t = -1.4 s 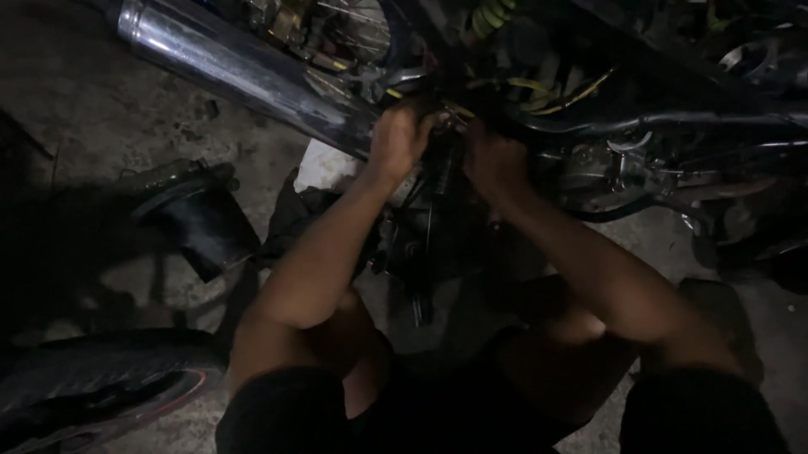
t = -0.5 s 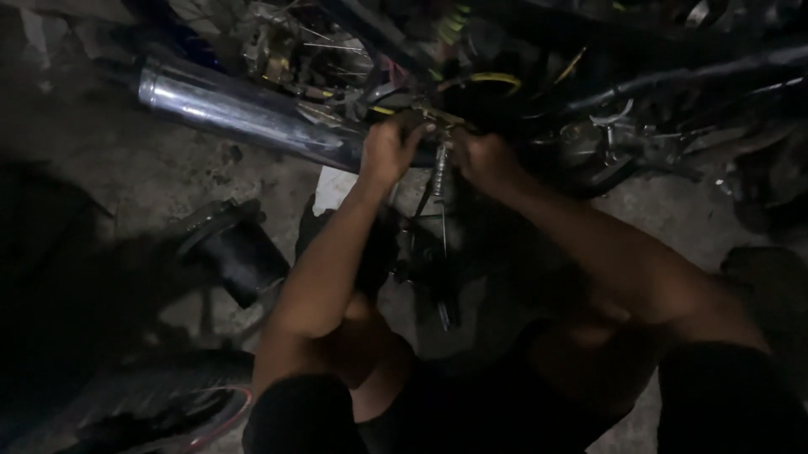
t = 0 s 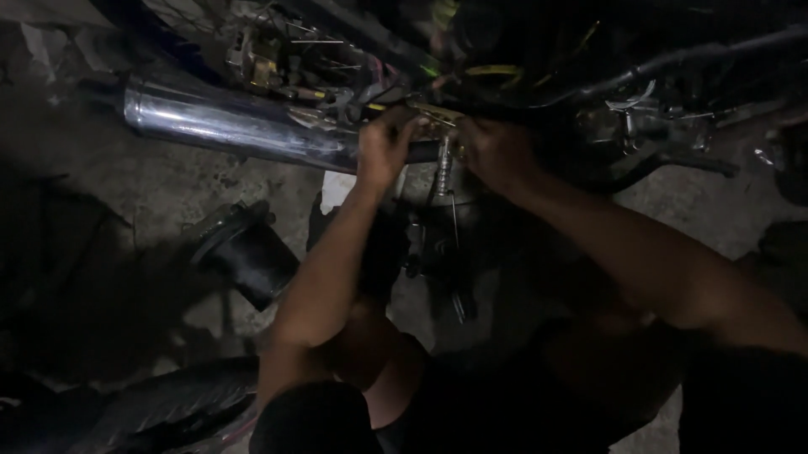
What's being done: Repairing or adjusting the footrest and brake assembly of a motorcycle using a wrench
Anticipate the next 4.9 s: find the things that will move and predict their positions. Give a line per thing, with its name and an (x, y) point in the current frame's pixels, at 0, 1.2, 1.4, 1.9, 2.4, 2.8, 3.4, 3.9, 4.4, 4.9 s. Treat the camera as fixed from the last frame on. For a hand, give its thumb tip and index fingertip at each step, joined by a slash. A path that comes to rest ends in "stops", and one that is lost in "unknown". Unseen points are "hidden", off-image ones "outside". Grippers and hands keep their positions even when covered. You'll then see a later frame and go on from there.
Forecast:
small metal spanner: (447, 122) (455, 119) (447, 117) (451, 115) (454, 115) (447, 132) (443, 127) (444, 124) (459, 114) (513, 113)
left hand: (418, 119)/(416, 119) (420, 126)/(419, 117) (416, 121)/(419, 111) (425, 117)/(420, 109) (428, 118)/(427, 116) (426, 123)/(424, 121) (423, 121)/(428, 117) (427, 126)/(427, 121) (417, 142)/(415, 140) (432, 152)/(427, 145)
right hand: (455, 143)/(455, 132) (498, 132)/(509, 135) (474, 138)/(485, 134) (461, 141)/(478, 135) (466, 140)/(471, 128) (456, 148)/(461, 147) (451, 154)/(456, 158) (455, 145)/(468, 151) (463, 125)/(455, 99) (534, 121)/(544, 99)

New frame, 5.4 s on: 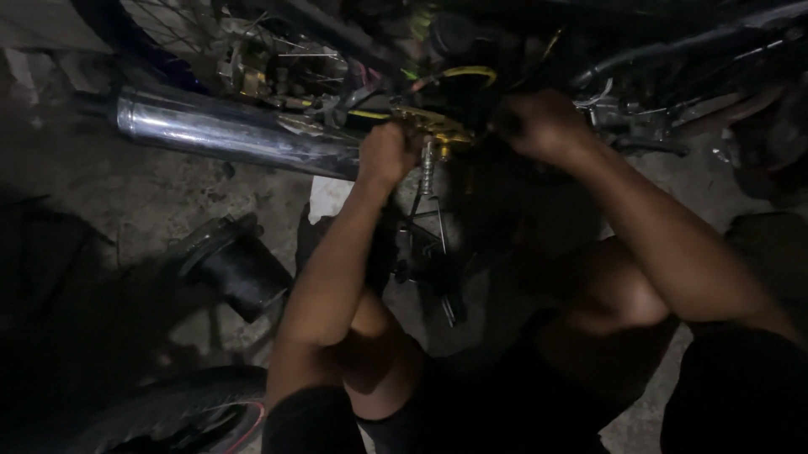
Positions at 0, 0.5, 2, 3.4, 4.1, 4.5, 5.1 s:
long silver socket wrench: hidden hidden hidden (450, 271) (468, 257) (463, 207) (465, 216)
small metal spanner: (487, 131) (499, 121) (463, 268) hidden hidden hidden hidden
left hand: (415, 141)/(411, 144) (420, 151)/(410, 154) (440, 319)/(434, 320) (409, 307)/(404, 304) (484, 222)/(476, 221) (477, 213)/(470, 205) (481, 222)/(481, 223)
right hand: (511, 143)/(506, 116) (512, 136)/(508, 116) (474, 273)/(471, 268) (466, 279)/(464, 272) (457, 278)/(449, 270) (451, 270)/(446, 250) (451, 271)/(451, 263)

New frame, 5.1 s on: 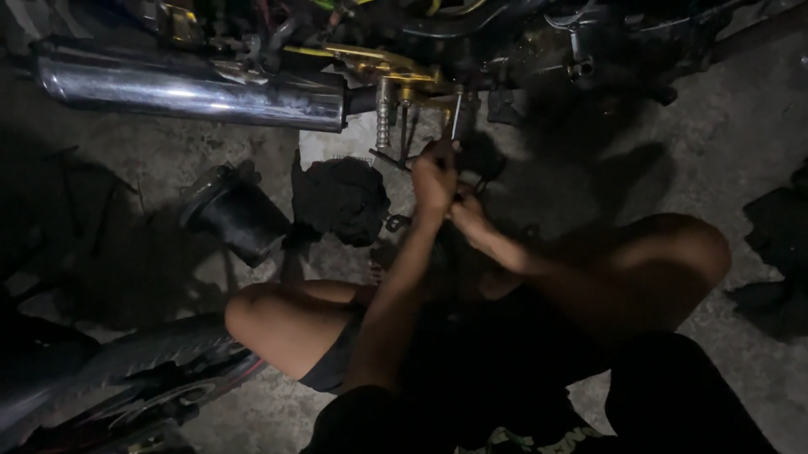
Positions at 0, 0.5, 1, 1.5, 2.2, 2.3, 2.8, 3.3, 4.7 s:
long silver socket wrench: (454, 136) (458, 142) (453, 151) (456, 154) (454, 158) (452, 159) (451, 155) (456, 154) (449, 155)
left hand: (453, 146)/(457, 147) (460, 162)/(452, 157) (462, 203)/(437, 183) (453, 218)/(448, 218) (442, 210)/(449, 208) (439, 205)/(452, 209) (450, 207)/(455, 211) (448, 205)/(452, 210) (449, 213)/(445, 216)
right hand: (447, 197)/(453, 188) (452, 189)/(451, 185) (442, 188)/(445, 185) (454, 161)/(455, 153) (451, 157)/(459, 149) (450, 156)/(458, 147) (444, 156)/(452, 148) (447, 150)/(456, 145) (444, 166)/(448, 159)

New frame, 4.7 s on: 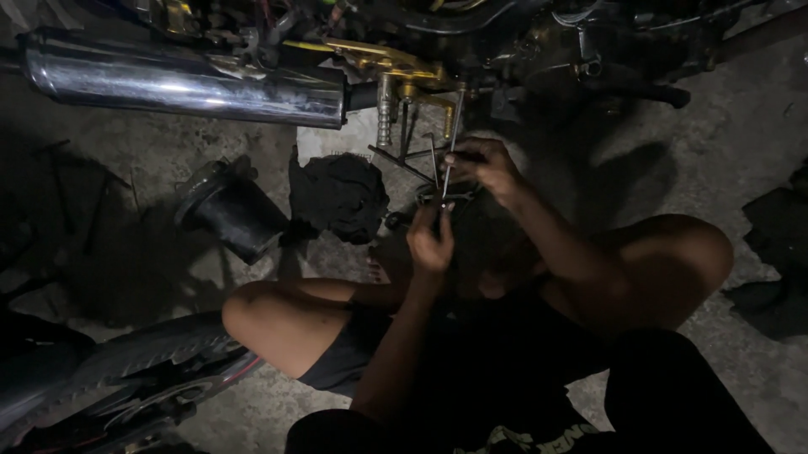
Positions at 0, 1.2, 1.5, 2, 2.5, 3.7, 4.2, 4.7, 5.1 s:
left hand: (452, 207)/(448, 210) (445, 208)/(440, 210) (445, 206)/(438, 203) (446, 208)/(437, 200) (450, 212)/(442, 209) (448, 208)/(453, 212) (436, 207)/(442, 211) (447, 208)/(446, 211) (432, 209)/(430, 210)

